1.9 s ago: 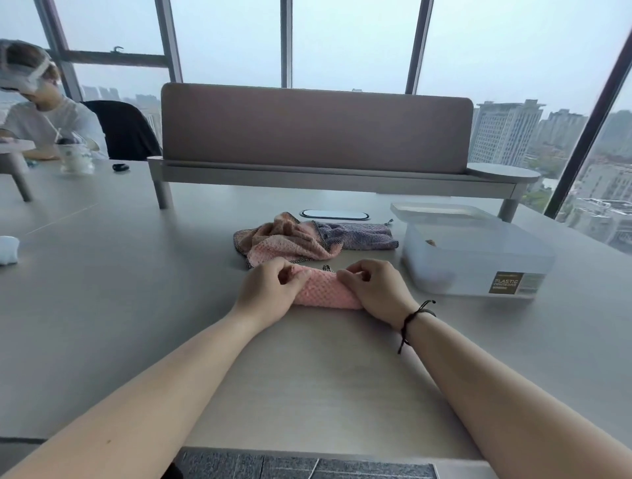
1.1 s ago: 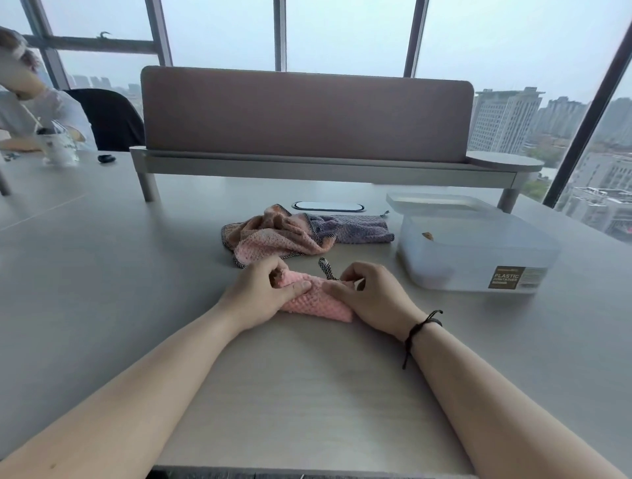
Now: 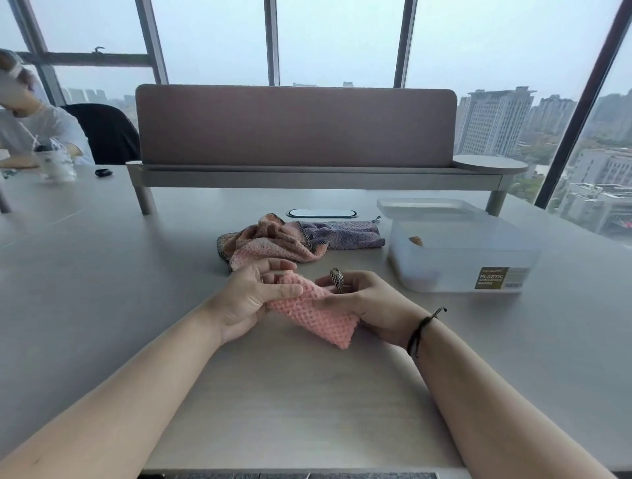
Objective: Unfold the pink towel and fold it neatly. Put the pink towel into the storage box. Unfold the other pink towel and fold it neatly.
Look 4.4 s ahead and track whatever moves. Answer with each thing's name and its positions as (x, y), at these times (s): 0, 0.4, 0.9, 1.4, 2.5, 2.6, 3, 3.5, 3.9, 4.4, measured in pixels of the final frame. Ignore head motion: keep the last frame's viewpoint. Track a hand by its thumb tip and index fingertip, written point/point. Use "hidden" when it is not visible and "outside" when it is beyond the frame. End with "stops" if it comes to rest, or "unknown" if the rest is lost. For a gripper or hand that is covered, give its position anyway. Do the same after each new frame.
pink towel: (314, 310) (371, 259) (457, 217) (444, 245) (437, 245) stops
pink towel with checkered trim: (269, 249) (269, 249) (269, 249) (269, 249) (269, 249) (272, 249) (276, 253) (284, 273) (297, 261) (297, 254)
left hand: (304, 297)/(300, 272) (376, 220)/(368, 211) (425, 194)/(425, 196) (423, 224)/(426, 217) (264, 270)/(263, 253) (261, 267)/(244, 248) (263, 254)/(260, 250) (300, 275)/(302, 283) (291, 284)/(300, 245) (289, 262)/(281, 251)
right hand: (316, 309)/(311, 292) (363, 234)/(361, 254) (453, 200)/(454, 219) (452, 247)/(462, 252) (307, 271)/(319, 246) (304, 269)/(315, 249) (314, 267)/(326, 269) (265, 313)/(279, 242) (323, 262)/(316, 239) (295, 262)/(294, 243)

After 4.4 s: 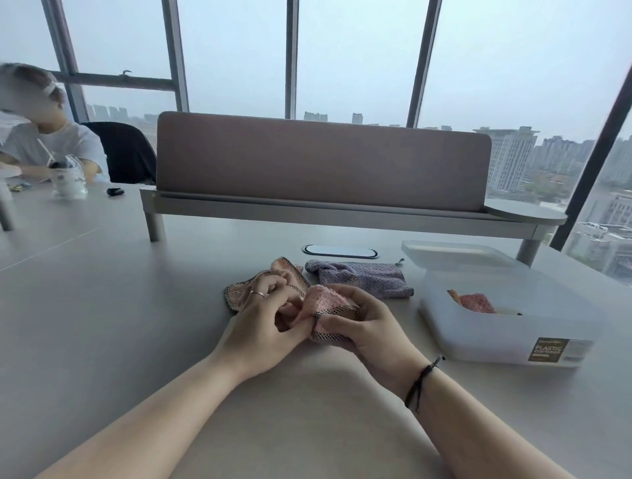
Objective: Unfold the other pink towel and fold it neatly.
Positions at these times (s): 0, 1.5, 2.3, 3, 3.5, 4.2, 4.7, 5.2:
pink towel with checkered trim: (324, 312) (341, 399) (325, 391) (322, 393) (320, 384) (320, 384) (312, 377) (320, 363)
left hand: (313, 321)/(304, 304) (283, 328)/(280, 324) (262, 337)/(259, 331) (268, 363)/(258, 358) (274, 313)/(268, 314) (312, 382)/(314, 327) (315, 376)/(321, 328) (298, 379)/(307, 371)
right hand: (321, 321)/(320, 297) (371, 324)/(377, 328) (381, 331)/(378, 337) (376, 348)/(378, 345) (368, 323)/(373, 321) (332, 383)/(329, 327) (312, 443)/(321, 420) (314, 403)/(326, 380)

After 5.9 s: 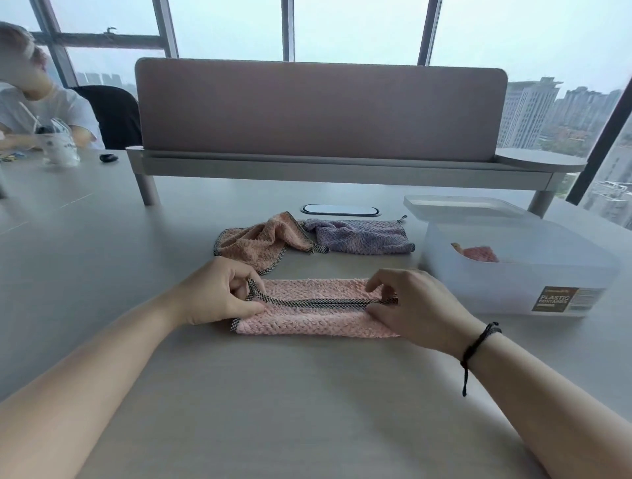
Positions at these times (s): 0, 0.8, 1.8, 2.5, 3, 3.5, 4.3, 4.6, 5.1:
pink towel with checkered trim: (318, 307) (355, 372) (336, 332) (336, 331) (332, 334) (336, 320) (339, 323) (334, 316) (330, 309)
left hand: (266, 309)/(265, 297) (320, 327)/(326, 284) (328, 353)/(318, 283) (335, 377)/(333, 305) (319, 332)/(309, 335) (321, 328)/(315, 326) (327, 331)/(322, 320) (341, 384)/(352, 327) (323, 342)/(330, 317)
right hand: (369, 307)/(366, 290) (319, 351)/(313, 302) (342, 324)/(341, 289) (401, 366)/(343, 345) (366, 372)/(358, 362) (364, 322)/(366, 316) (353, 345)/(371, 338) (351, 361)/(350, 339) (357, 314)/(358, 315)

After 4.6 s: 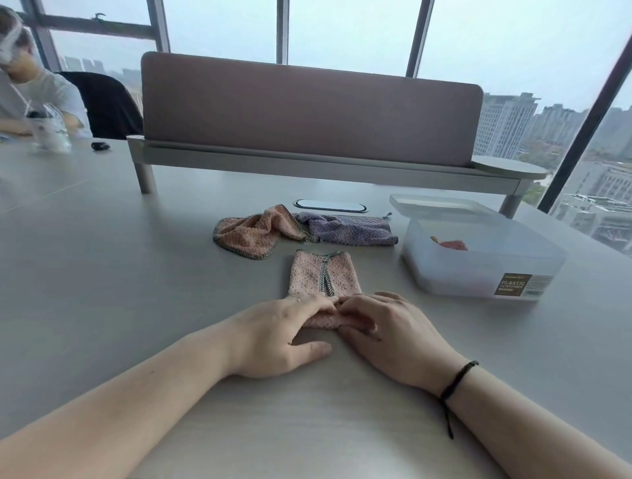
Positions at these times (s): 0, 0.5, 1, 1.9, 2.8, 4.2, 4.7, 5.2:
pink towel with checkered trim: (326, 292) (322, 287) (329, 279) (326, 280) (323, 276) (318, 284) (322, 287) (377, 254)
left hand: (332, 347)/(341, 301) (316, 314)/(322, 293) (322, 274)/(294, 285) (318, 276)/(314, 265) (319, 294)/(325, 262) (300, 266)/(297, 264) (310, 269)/(297, 273) (372, 211)/(365, 205)
right hand: (341, 329)/(339, 312) (347, 289)/(347, 293) (347, 287)/(353, 274) (339, 274)/(342, 269) (342, 282)/(335, 266) (331, 279)/(356, 286) (330, 288)/(361, 292) (383, 269)/(412, 268)

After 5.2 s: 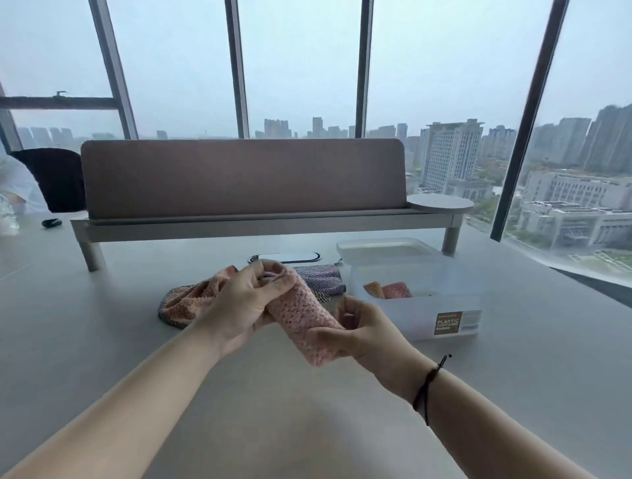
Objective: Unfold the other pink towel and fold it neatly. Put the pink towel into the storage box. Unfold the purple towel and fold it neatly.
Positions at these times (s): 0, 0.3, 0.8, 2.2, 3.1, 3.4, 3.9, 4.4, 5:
pink towel with checkered trim: (305, 319) (411, 274) (434, 274) (415, 290) stops
purple towel: (320, 279) (320, 279) (320, 279) (320, 279) (282, 331) (281, 331) (296, 322) (285, 317) (284, 347)
left hand: (293, 280)/(289, 272) (398, 236)/(386, 228) (415, 255)/(409, 248) (216, 338)/(210, 321) (227, 330)/(239, 318) (232, 319)/(225, 343) (255, 350)/(255, 328) (236, 331)/(242, 324) (246, 347)/(264, 320)
right hand: (308, 337)/(338, 329) (405, 252)/(429, 260) (436, 257)/(429, 259) (259, 317)/(278, 292) (265, 327)/(285, 337) (238, 353)/(264, 337) (248, 332)/(276, 347) (274, 304)/(277, 320) (248, 336)/(242, 324)

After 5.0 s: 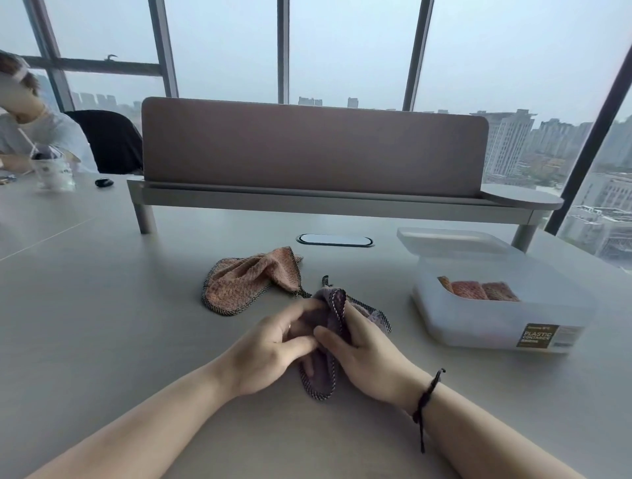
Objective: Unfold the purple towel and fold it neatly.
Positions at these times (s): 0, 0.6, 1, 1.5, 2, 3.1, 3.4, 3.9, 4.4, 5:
purple towel: (330, 333) (322, 323) (338, 299) (359, 337) (366, 295) (317, 386) (320, 397) stops
left hand: (317, 335)/(337, 308) (295, 282)/(312, 293) (284, 231)/(287, 272) (301, 241)/(260, 280) (253, 267)/(287, 211) (260, 311)/(260, 307) (247, 339)/(253, 327) (252, 357)/(251, 352) (246, 348)/(248, 341) (254, 341)/(258, 331)
right hand: (320, 323)/(313, 309) (337, 320)/(322, 313) (388, 272)/(385, 290) (401, 194)/(402, 232) (456, 187)/(428, 199) (362, 302)/(358, 298) (368, 325)/(365, 320) (396, 360)/(371, 360) (399, 351)/(376, 350) (403, 341)/(382, 335)

